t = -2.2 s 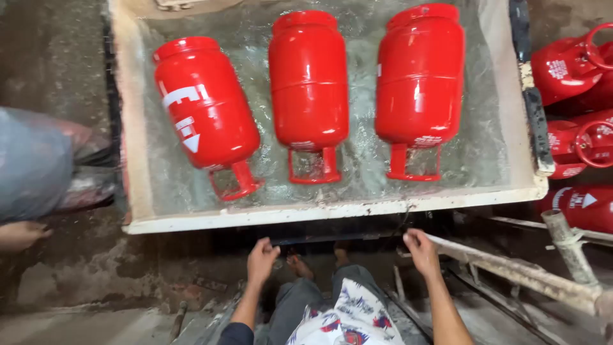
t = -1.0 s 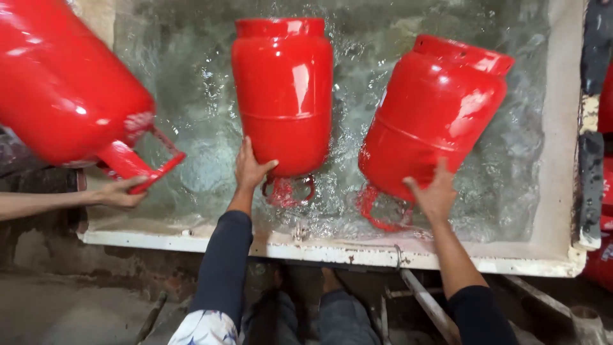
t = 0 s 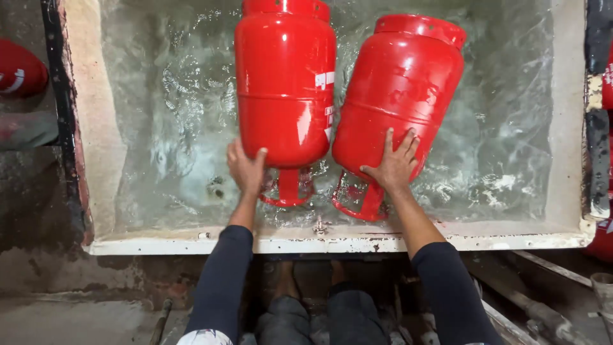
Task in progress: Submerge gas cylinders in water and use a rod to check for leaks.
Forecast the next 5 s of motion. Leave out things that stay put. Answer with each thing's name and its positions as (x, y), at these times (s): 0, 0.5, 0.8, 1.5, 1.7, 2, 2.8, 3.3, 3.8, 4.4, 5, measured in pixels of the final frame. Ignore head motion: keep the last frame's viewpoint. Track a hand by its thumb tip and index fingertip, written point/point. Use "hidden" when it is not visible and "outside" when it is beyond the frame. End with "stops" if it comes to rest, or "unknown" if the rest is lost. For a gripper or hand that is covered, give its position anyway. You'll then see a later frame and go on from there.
red gas cylinder: (285, 94) (244, 88) (229, 72) (222, 71) (228, 69) (237, 69) (215, 65) (173, 60) (154, 56) (67, 87) (67, 87)
red gas cylinder: (397, 107) (334, 96) (317, 88) (299, 90) (299, 90) (301, 90) (288, 84) (284, 89) (281, 80) (253, 69) (232, 54)
left hand: (267, 149)/(234, 138) (242, 145)/(204, 126) (230, 109)/(187, 93) (207, 58)/(164, 28) (203, 49)/(179, 26) (201, 24)/outside (170, 163)/(172, 172) (186, 93)/(162, 79) (204, 120)/(166, 95) (273, 227)/(257, 224) (271, 224)/(259, 222)
right hand: (361, 170)/(393, 126) (324, 159)/(340, 116) (311, 155)/(328, 114) (310, 163)/(329, 125) (310, 163)/(331, 125) (311, 165)/(333, 128) (306, 165)/(328, 125) (304, 159)/(329, 122) (290, 148)/(322, 118) (250, 133)/(261, 97) (296, 163)/(315, 138)

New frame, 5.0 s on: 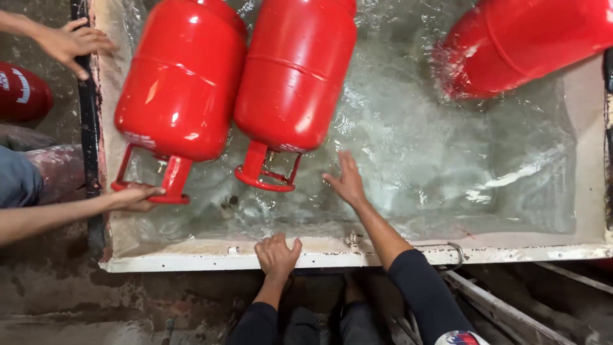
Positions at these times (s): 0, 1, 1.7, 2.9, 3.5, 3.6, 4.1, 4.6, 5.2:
red gas cylinder: (522, 40) (522, 40) (450, 69) (360, 98) (331, 94) (331, 94) (310, 100) (291, 95) (296, 94)
left hand: (297, 240)/(283, 238) (297, 239)/(284, 240) (294, 239)/(283, 242) (297, 239)/(284, 236) (301, 236)/(282, 231) (298, 225)/(276, 223) (273, 192)/(280, 191) (269, 193)/(269, 194) (279, 196)/(277, 198)
right hand: (323, 176)/(342, 151) (378, 195)/(386, 184) (492, 151)/(503, 160) (397, 202)/(387, 207) (375, 226)/(385, 227) (374, 226)/(385, 228) (376, 226)/(389, 231) (377, 222)/(389, 225) (377, 225)/(390, 230)

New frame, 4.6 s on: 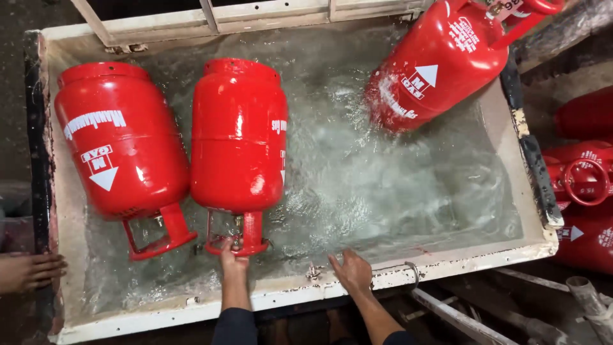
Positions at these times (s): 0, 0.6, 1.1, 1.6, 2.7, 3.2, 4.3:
red gas cylinder: (239, 142) (241, 142) (247, 141) (237, 143) (228, 143) (224, 151) (227, 147)
red gas cylinder: (443, 65) (443, 65) (443, 65) (443, 65) (372, 166) (361, 157) (318, 127)
left hand: (230, 238)/(229, 238) (239, 240)/(237, 241) (230, 240)/(237, 242) (230, 246)/(238, 247) (228, 244)/(237, 246) (219, 249)/(224, 252) (197, 243)/(208, 246)
right hand: (330, 256)/(344, 258) (331, 259)/(346, 263) (372, 219)/(399, 210) (347, 211)/(361, 205) (353, 205)/(395, 177) (443, 195)/(457, 194) (336, 207)/(319, 211)

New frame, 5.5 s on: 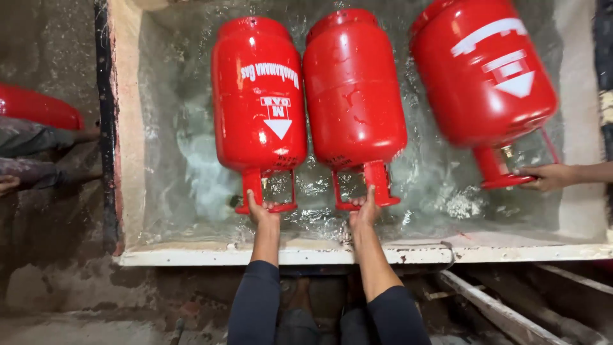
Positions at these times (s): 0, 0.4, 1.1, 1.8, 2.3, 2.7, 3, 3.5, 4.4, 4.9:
red gas cylinder: (259, 101) (258, 106) (243, 117) (257, 97) (278, 104) stops
white metal grid frame with rod handle: hidden outside outside (345, 111) (359, 115) (369, 114) (369, 113) (363, 117) stops
left hand: (247, 190)/(257, 193) (247, 188)/(259, 191) (243, 179)/(255, 182) (266, 190)/(263, 194) (389, 248)/(387, 231) (391, 251)/(389, 250) (405, 251)/(407, 246) (340, 239)/(330, 233) (336, 237)/(325, 239) (337, 235)/(326, 238)
right hand: (373, 185)/(366, 190) (372, 183)/(365, 190) (359, 185)/(349, 190) (361, 306)/(387, 274) (368, 290)/(385, 267) (371, 294)/(389, 270) (372, 292)/(389, 268) (383, 271)/(393, 263) (355, 189)/(357, 186) (380, 192)/(380, 187)

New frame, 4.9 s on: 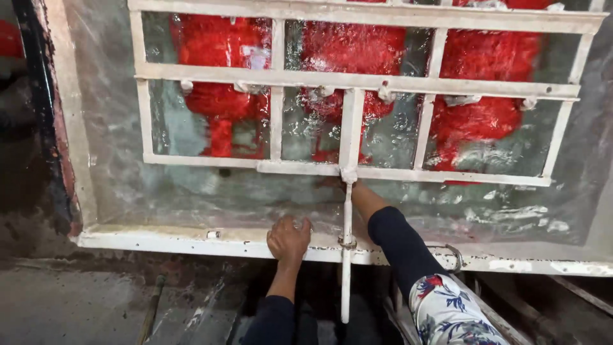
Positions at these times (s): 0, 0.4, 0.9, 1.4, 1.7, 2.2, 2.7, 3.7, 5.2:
right hand: (359, 173)/(360, 166) (360, 178)/(362, 171) (359, 188)/(360, 179) (358, 195)/(358, 186) (319, 179)/(320, 170) (336, 196)/(336, 184) (360, 234)/(371, 235) (357, 234)/(373, 237) (352, 234)/(373, 235)

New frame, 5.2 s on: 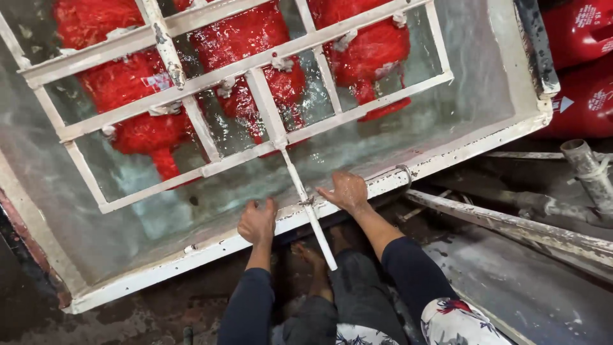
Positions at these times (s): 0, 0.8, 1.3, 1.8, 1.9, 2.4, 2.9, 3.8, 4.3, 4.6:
left hand: (270, 198)/(256, 204) (269, 199)/(257, 206) (270, 198)/(258, 205) (270, 197)/(258, 206) (268, 198)/(258, 205) (271, 198)/(260, 205) (271, 200)/(260, 208) (271, 198)/(258, 203) (281, 217)/(266, 218) (257, 219)/(267, 232)

